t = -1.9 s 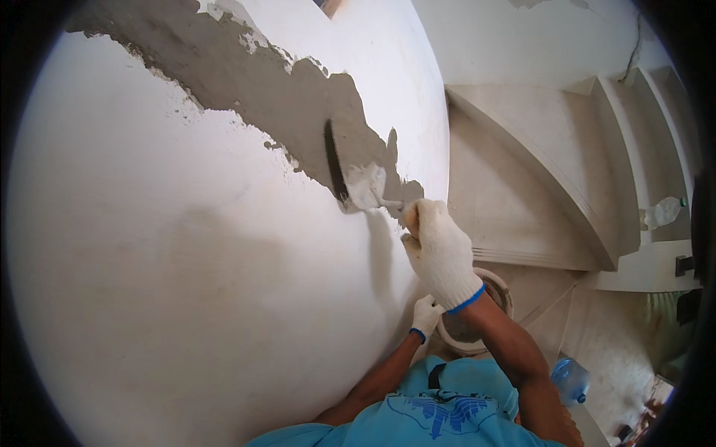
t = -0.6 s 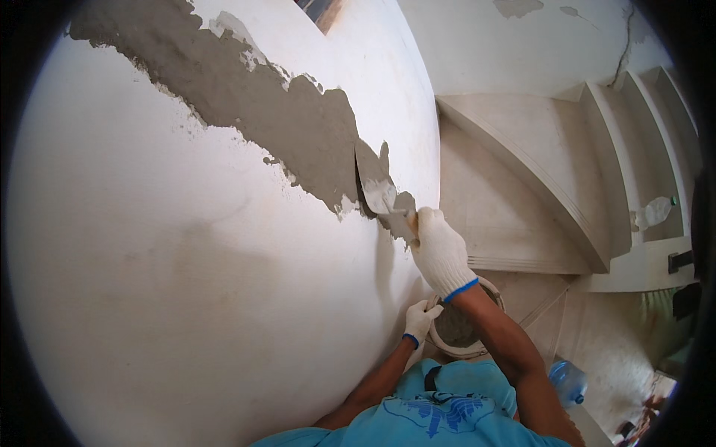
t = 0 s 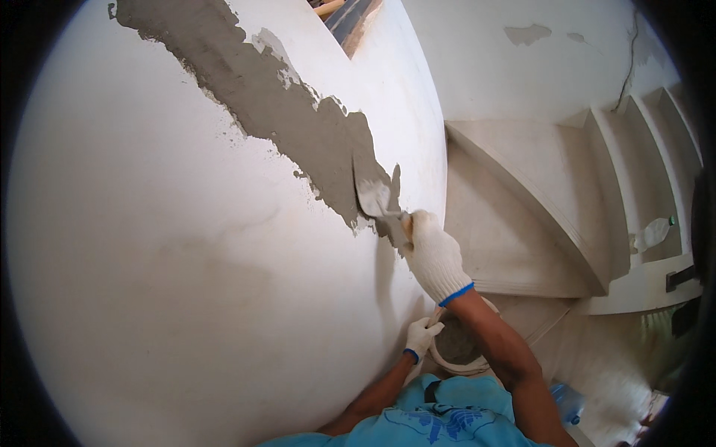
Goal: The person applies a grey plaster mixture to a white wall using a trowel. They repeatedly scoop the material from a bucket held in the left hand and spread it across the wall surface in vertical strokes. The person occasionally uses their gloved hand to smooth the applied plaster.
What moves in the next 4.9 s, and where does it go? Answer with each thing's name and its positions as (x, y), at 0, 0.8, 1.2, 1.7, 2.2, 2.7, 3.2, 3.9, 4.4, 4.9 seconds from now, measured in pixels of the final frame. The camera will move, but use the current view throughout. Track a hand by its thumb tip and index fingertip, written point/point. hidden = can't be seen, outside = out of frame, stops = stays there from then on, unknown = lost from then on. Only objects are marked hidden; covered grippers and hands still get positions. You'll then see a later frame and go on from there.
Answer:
metal trowel with wooden handle: (373, 193) (378, 189) (392, 206) (412, 237) (393, 228) (391, 221) (391, 220) (413, 261) (398, 220) (384, 201)
right hand: (410, 240)/(415, 223) (409, 242)/(417, 223) (420, 257)/(428, 240) (430, 282)/(439, 268) (413, 271)/(422, 260) (410, 268)/(419, 256) (413, 265)/(422, 256) (426, 295)/(437, 286) (416, 271)/(429, 248) (407, 253)/(416, 230)

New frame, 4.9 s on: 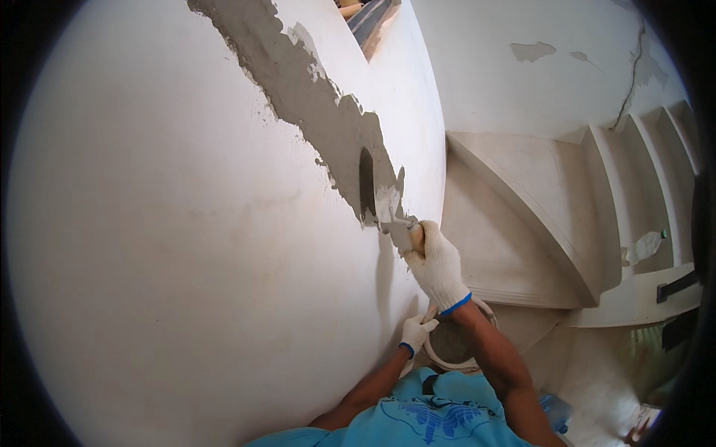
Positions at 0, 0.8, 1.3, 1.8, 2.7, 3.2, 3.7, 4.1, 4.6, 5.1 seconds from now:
metal trowel with wooden handle: (387, 199) (372, 204) (370, 204) (365, 209) (377, 207) (332, 172) (360, 161) (315, 135) (317, 124) (313, 118)
bucket of grey plaster: (459, 334) (458, 335) (457, 333) (458, 334) (463, 324) (461, 326) (463, 319) (465, 313) (469, 310) (470, 308)
left hand: (436, 321)/(435, 321) (434, 320)/(434, 321) (434, 320)/(431, 324) (431, 322)/(427, 326) (436, 315)/(435, 318) (434, 314)/(433, 318) (437, 311)/(436, 310) (438, 307)/(437, 306) stops
right hand: (407, 250)/(417, 228) (404, 258)/(412, 242) (405, 259)/(414, 245) (405, 261)/(412, 250) (411, 250)/(417, 237) (390, 214)/(390, 188) (408, 207)/(411, 194) (381, 178)/(385, 163) (388, 172)/(389, 157) (386, 167)/(387, 151)

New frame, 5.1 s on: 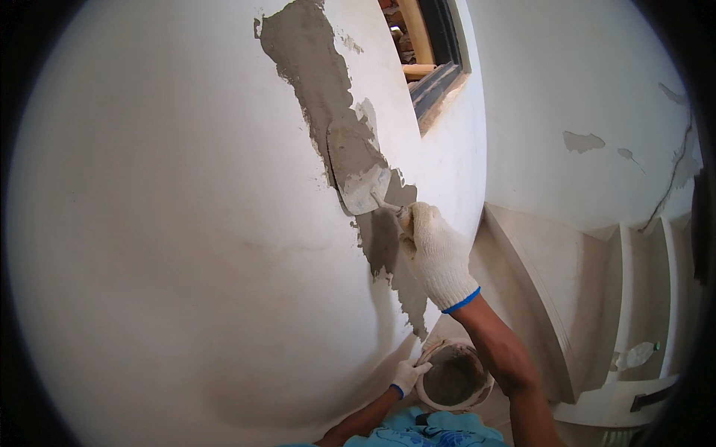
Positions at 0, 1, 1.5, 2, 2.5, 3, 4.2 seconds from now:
metal trowel with wooden handle: (361, 179) (376, 188) (382, 187) stops
right hand: (410, 238)/(415, 226) (424, 248)/(430, 234) (431, 245)/(435, 233) (426, 246)/(433, 227) (433, 242)/(436, 231) stops

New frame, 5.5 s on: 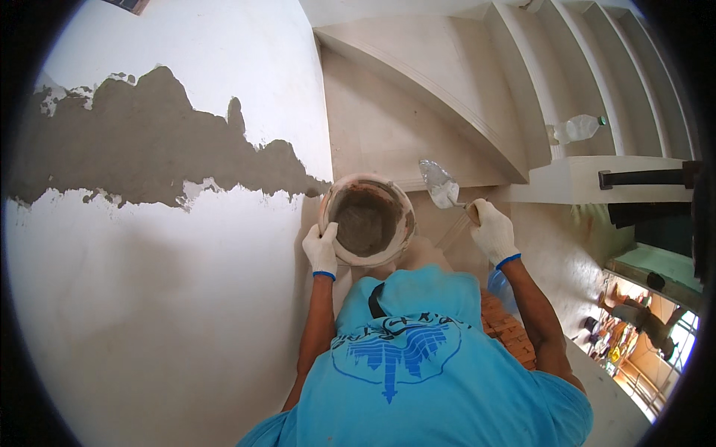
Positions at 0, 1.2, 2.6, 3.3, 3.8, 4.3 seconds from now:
metal trowel with wooden handle: (442, 188) (375, 210) (371, 215) (388, 245) (370, 204) (192, 144)
bucket of grey plaster: (366, 220) (384, 211) (379, 218) (372, 216) (361, 225) (360, 232)
left hand: (333, 224)/(333, 229) (355, 214)/(345, 207) (356, 217)/(344, 214) (341, 214)/(333, 220) (329, 217)/(325, 219) (329, 227)/(326, 230)
right hand: (476, 224)/(477, 210) (425, 208)/(421, 205) (416, 212)/(415, 208) (434, 233)/(427, 234) (424, 245)/(400, 231) (284, 225)/(245, 162)

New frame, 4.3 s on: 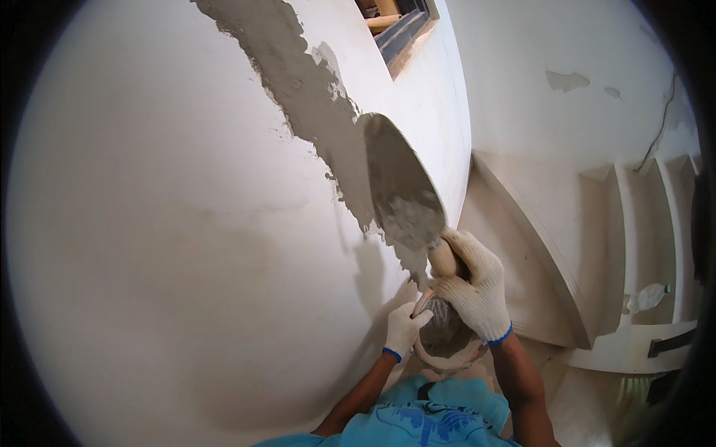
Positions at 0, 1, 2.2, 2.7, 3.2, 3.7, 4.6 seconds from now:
metal trowel with wooden handle: (407, 199) (348, 151) (359, 148) (341, 150) (349, 139) (336, 124) (362, 118)
right hand: (434, 282)/(435, 230) (406, 211)/(400, 158) (411, 222)/(406, 169) (393, 214)/(389, 167) (407, 209)/(400, 159) (399, 187)/(387, 144) (406, 181)/(399, 140)

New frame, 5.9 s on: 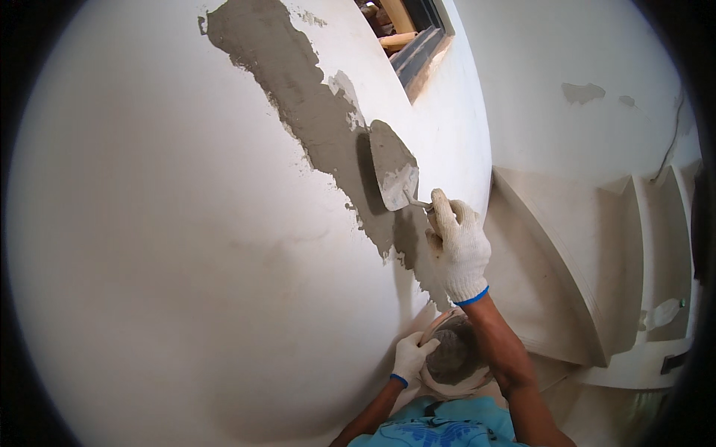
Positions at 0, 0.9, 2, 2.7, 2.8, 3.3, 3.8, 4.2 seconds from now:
metal trowel with wooden handle: (395, 175) (334, 150) (344, 164) (341, 166) (365, 166) (355, 169) (354, 172) (350, 167)
right hand: (437, 231)/(436, 191) (398, 210)/(385, 170) (404, 223)/(392, 182) (400, 227)/(389, 182) (408, 229)/(401, 186) (407, 228)/(396, 185) (409, 230)/(395, 191) (408, 227)/(397, 185)

